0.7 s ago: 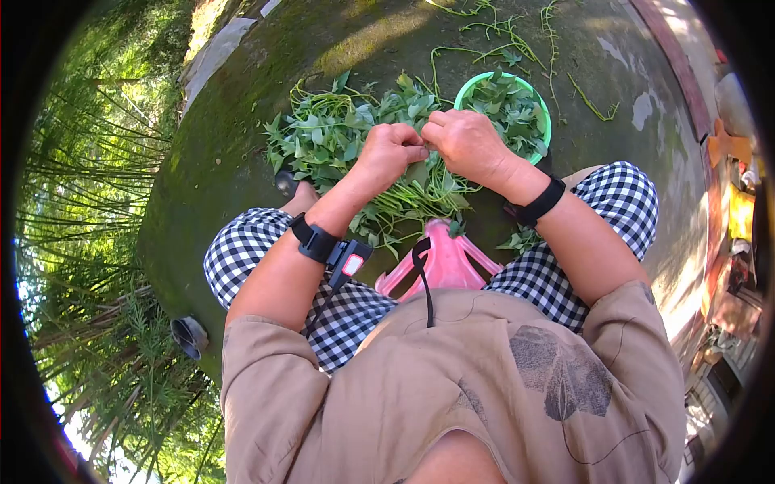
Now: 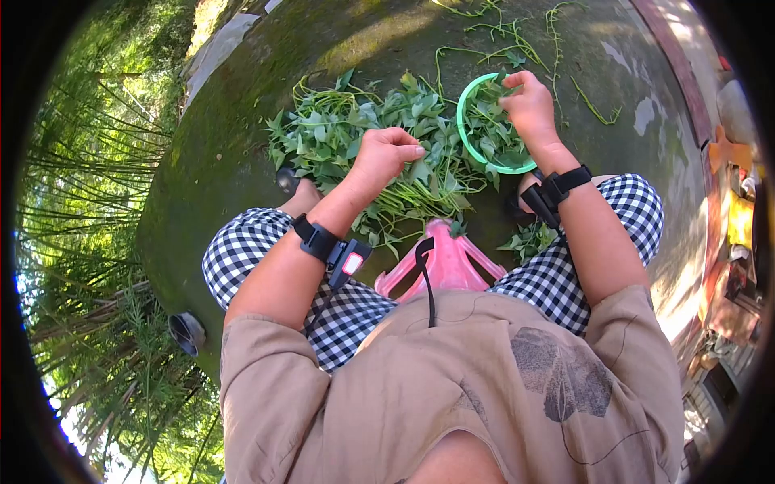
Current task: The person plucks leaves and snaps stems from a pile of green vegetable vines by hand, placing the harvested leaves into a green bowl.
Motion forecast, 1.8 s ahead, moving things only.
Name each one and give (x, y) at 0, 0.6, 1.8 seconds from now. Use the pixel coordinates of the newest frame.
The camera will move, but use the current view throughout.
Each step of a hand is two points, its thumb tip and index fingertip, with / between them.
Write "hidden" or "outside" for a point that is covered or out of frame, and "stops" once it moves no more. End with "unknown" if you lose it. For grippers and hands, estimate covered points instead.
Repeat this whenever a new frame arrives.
leafy green vine stem: (426, 148) (431, 130) (400, 155)
left hand: (422, 153)/(418, 152) (415, 130)/(415, 125) (381, 120)/(390, 122)
right hand: (502, 95)/(508, 87) (451, 132)/(447, 125) (409, 163)/(415, 177)

